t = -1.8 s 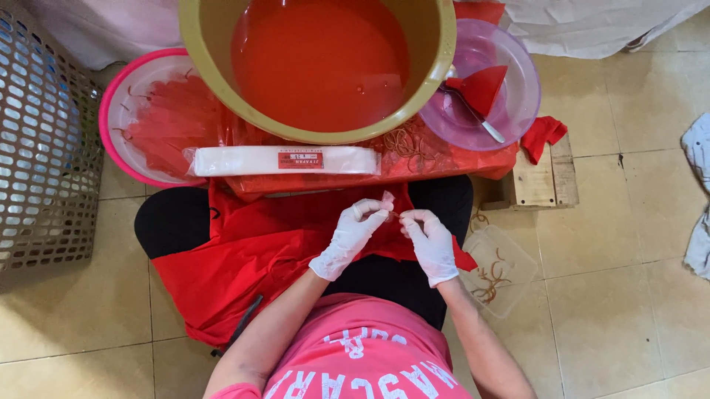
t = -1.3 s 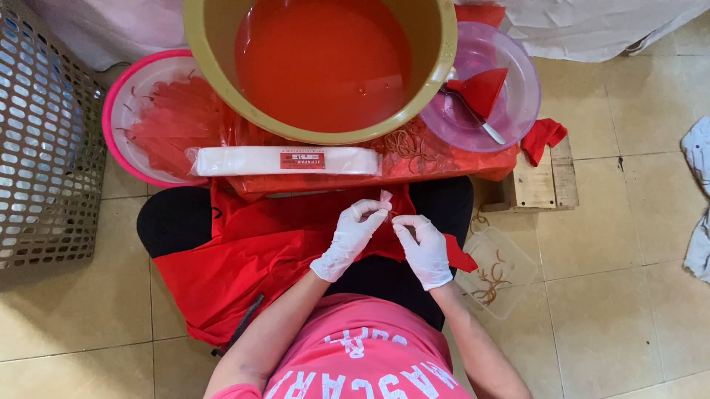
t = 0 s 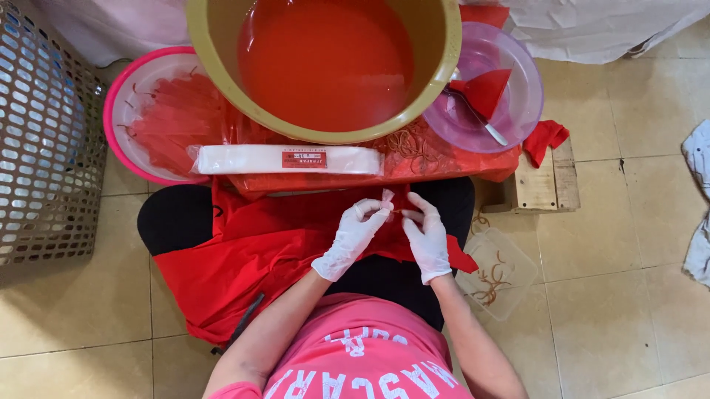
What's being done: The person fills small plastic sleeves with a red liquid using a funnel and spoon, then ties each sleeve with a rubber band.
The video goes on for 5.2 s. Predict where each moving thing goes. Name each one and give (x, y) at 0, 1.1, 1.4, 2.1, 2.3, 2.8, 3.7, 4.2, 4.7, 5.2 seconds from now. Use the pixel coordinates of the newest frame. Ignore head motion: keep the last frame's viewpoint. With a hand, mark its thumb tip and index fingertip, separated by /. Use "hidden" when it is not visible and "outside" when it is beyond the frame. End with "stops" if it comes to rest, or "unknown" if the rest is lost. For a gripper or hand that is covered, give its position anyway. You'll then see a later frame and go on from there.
plastic sleeve of red liquid: (386, 205) (412, 147) (400, 144) (444, 121) (449, 127) (457, 128) (465, 139) (461, 149) (459, 160) (463, 158)
tan rubber band: (395, 212) (422, 139) (424, 112) (460, 81) hidden hidden (476, 119) (467, 132) (472, 137) (478, 142)
left hand: (391, 208)/(392, 208) (418, 142)/(422, 135) (417, 97)/(423, 99) (458, 83)/(463, 80) (469, 96)/(468, 83) (476, 97)/(484, 86) (474, 115)/(481, 111) (470, 120)/(472, 117) (467, 139)/(468, 139) (471, 142)/(475, 131)
right hand: (407, 219)/(409, 197) (434, 141)/(429, 139) (435, 106)/(432, 103) (473, 79)/(469, 80) (478, 83)/(474, 81) (485, 85)/(481, 81) (482, 112)/(480, 107) (470, 134)/(471, 138) (460, 116)/(465, 116) (485, 135)/(493, 129)

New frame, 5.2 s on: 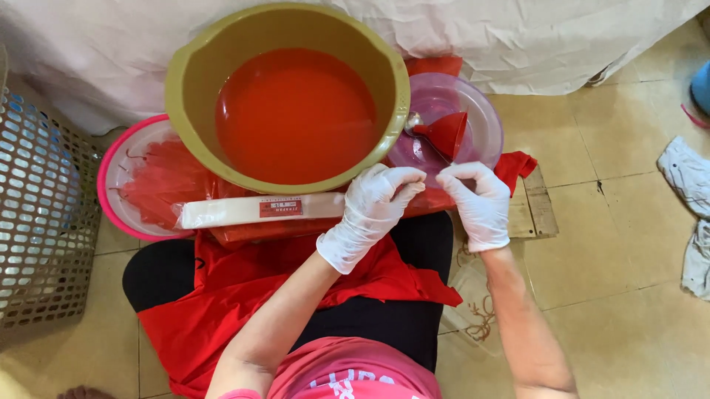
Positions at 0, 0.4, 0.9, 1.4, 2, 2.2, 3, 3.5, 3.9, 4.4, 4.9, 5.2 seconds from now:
plastic sleeve of red liquid: (417, 199) (418, 203) (407, 201) (399, 209) (402, 213) (405, 217) (377, 249) (362, 230) (355, 247) (358, 251) (367, 218) (353, 223)
tan rubber band: (430, 183) (421, 186) (421, 185) (408, 191) (409, 196) (406, 200) (395, 217) (381, 209) (369, 204) (371, 202) (372, 200) (368, 194)
left hand: (422, 184)/(425, 174) (419, 185)/(423, 174) (418, 184)/(418, 174) (412, 194)/(413, 181) (410, 197)/(409, 186) (412, 207)/(410, 196) (401, 206)/(398, 214) (377, 206)/(380, 204) (376, 197)/(371, 205) (374, 211)/(373, 226) (354, 195)/(350, 199) (365, 197)/(358, 174)
right hand: (438, 176)/(444, 170) (422, 189)/(429, 184) (439, 174)/(427, 160) (412, 193)/(413, 180) (414, 208)/(415, 199) (406, 212)/(403, 178) (387, 208)/(392, 201) (369, 212)/(373, 205) (372, 206)/(373, 204) (379, 205)/(378, 200) (389, 194)/(390, 187) (379, 192)/(379, 193)

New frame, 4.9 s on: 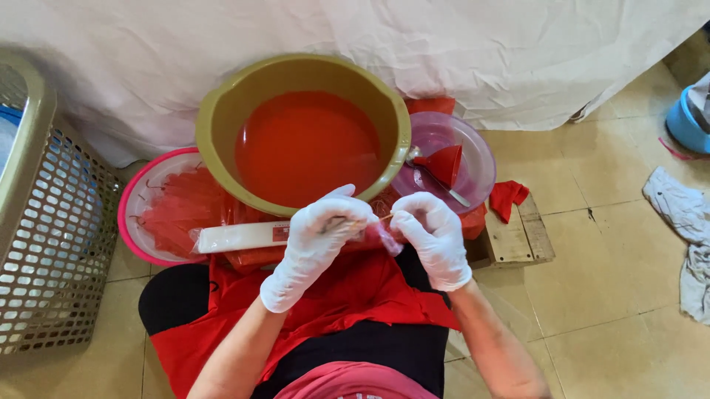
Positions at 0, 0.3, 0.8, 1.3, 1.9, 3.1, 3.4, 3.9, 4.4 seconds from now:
plastic sleeve of red liquid: (377, 235) (365, 240) (364, 244) (361, 237) (366, 243) (370, 266) (362, 272) (353, 270) (354, 276)
tan rubber band: (382, 218) (378, 214) (376, 212) (373, 211) (373, 220) hidden hidden (364, 242) hidden
left hand: (367, 213)/(363, 216) (375, 216)/(368, 196) (378, 210)/(377, 204) (374, 208)/(372, 202) (377, 223)/(375, 213) (367, 229)/(362, 232) (363, 235)/(356, 236) (356, 241)/(350, 242) (359, 250)/(350, 253)
right hand: (396, 215)/(396, 208) (388, 211)/(388, 212) (376, 206)/(373, 202) (375, 213)/(374, 207) (369, 232)/(374, 208) (379, 243)/(382, 254) (373, 243)/(377, 220) (382, 255)/(368, 276) (370, 252)/(365, 234)

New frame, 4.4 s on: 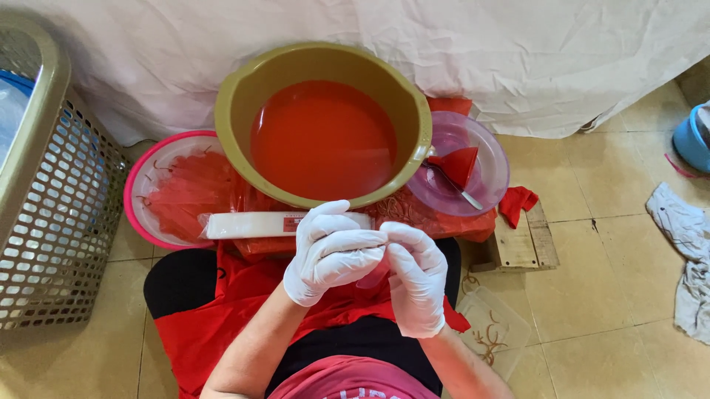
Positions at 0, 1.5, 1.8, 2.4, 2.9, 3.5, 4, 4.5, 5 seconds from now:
plastic sleeve of red liquid: (375, 272) (352, 254) (366, 235) (193, 178) (181, 203) hidden hidden hidden hidden
tan rubber band: hidden (349, 201) (361, 177) (125, 112) hidden hidden hidden hidden hidden
left hand: (382, 246)/(376, 249) (338, 200)/(344, 188) (367, 237)/(371, 206) (173, 160)/(191, 152) (177, 193)/(165, 191) (171, 205)/(157, 207) (170, 196)/(153, 203) (175, 194)/(158, 195) (178, 195)/(162, 192)
right hand: (390, 248)/(386, 230) (361, 278)/(351, 252) (376, 262)/(372, 237) (362, 285)/(355, 261) (376, 278)/(370, 261) (380, 280)/(372, 266) (393, 263)/(386, 249) (372, 233)/(365, 217) (369, 236)/(376, 234)

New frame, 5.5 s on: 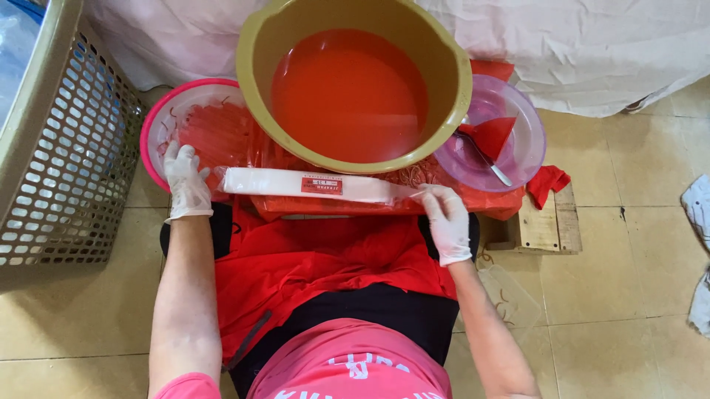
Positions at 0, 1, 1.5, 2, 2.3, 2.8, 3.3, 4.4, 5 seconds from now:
clear empty plastic sleeve: (402, 195) (423, 231) (423, 211) (388, 224) (394, 220) (391, 221) (393, 227) (384, 215) (387, 227)
red plastic funnel: (491, 135) (491, 135) (491, 135) (491, 135) (491, 135) (491, 135) (489, 138) (454, 189) (428, 191)
left hand: (190, 144)/(171, 138) (370, 245)/(383, 239) (368, 228)/(374, 236) (382, 201)/(385, 220) (394, 233)/(398, 193) (396, 222)/(403, 211) (395, 227)/(404, 217) (392, 226)/(402, 211) (401, 229)/(407, 209)
right hand: (422, 194)/(418, 192) (516, 198)/(505, 207) (501, 186)/(502, 180) (389, 221)/(390, 210) (391, 219)/(391, 210) (415, 218)/(413, 200) (501, 146)/(514, 139) (480, 214)/(484, 202) (460, 218)/(450, 206)

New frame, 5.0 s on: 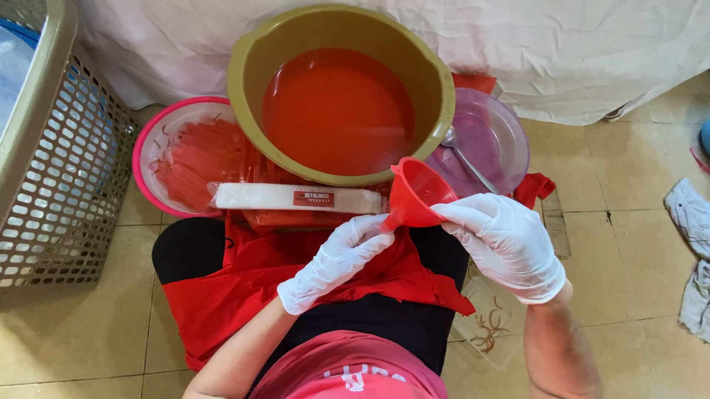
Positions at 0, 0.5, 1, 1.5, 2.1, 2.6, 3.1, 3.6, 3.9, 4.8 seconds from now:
clear empty plastic sleeve: (378, 233) (376, 256) (356, 261) (355, 259) (308, 256) (304, 255) (310, 253) (312, 249) stops
red plastic funnel: (416, 196) (403, 194) (385, 194) (382, 194) (313, 203) (301, 198) (320, 203) (316, 195) (319, 185) (324, 190)
metal spoon: (468, 163) (468, 163) (468, 163) (468, 163) (463, 156) (500, 110) (361, 112) (358, 116) (355, 118) (360, 125)
left hand: (391, 234)/(397, 215) (392, 229)/(400, 213) (369, 230)/(380, 208) (370, 230)/(383, 223) (314, 230)/(319, 215) (307, 222)/(314, 216) (320, 225)/(325, 216) (326, 219)/(328, 214) (330, 214)/(333, 208) (333, 219)/(331, 201)
right hand: (447, 221)/(437, 209) (434, 218)/(419, 206) (415, 205)/(402, 195) (407, 208)/(396, 200) (477, 159)/(476, 153) (506, 135)/(496, 118) (395, 116)/(374, 112) (388, 121)/(376, 114) (396, 125)/(379, 116) (382, 128)/(370, 125)

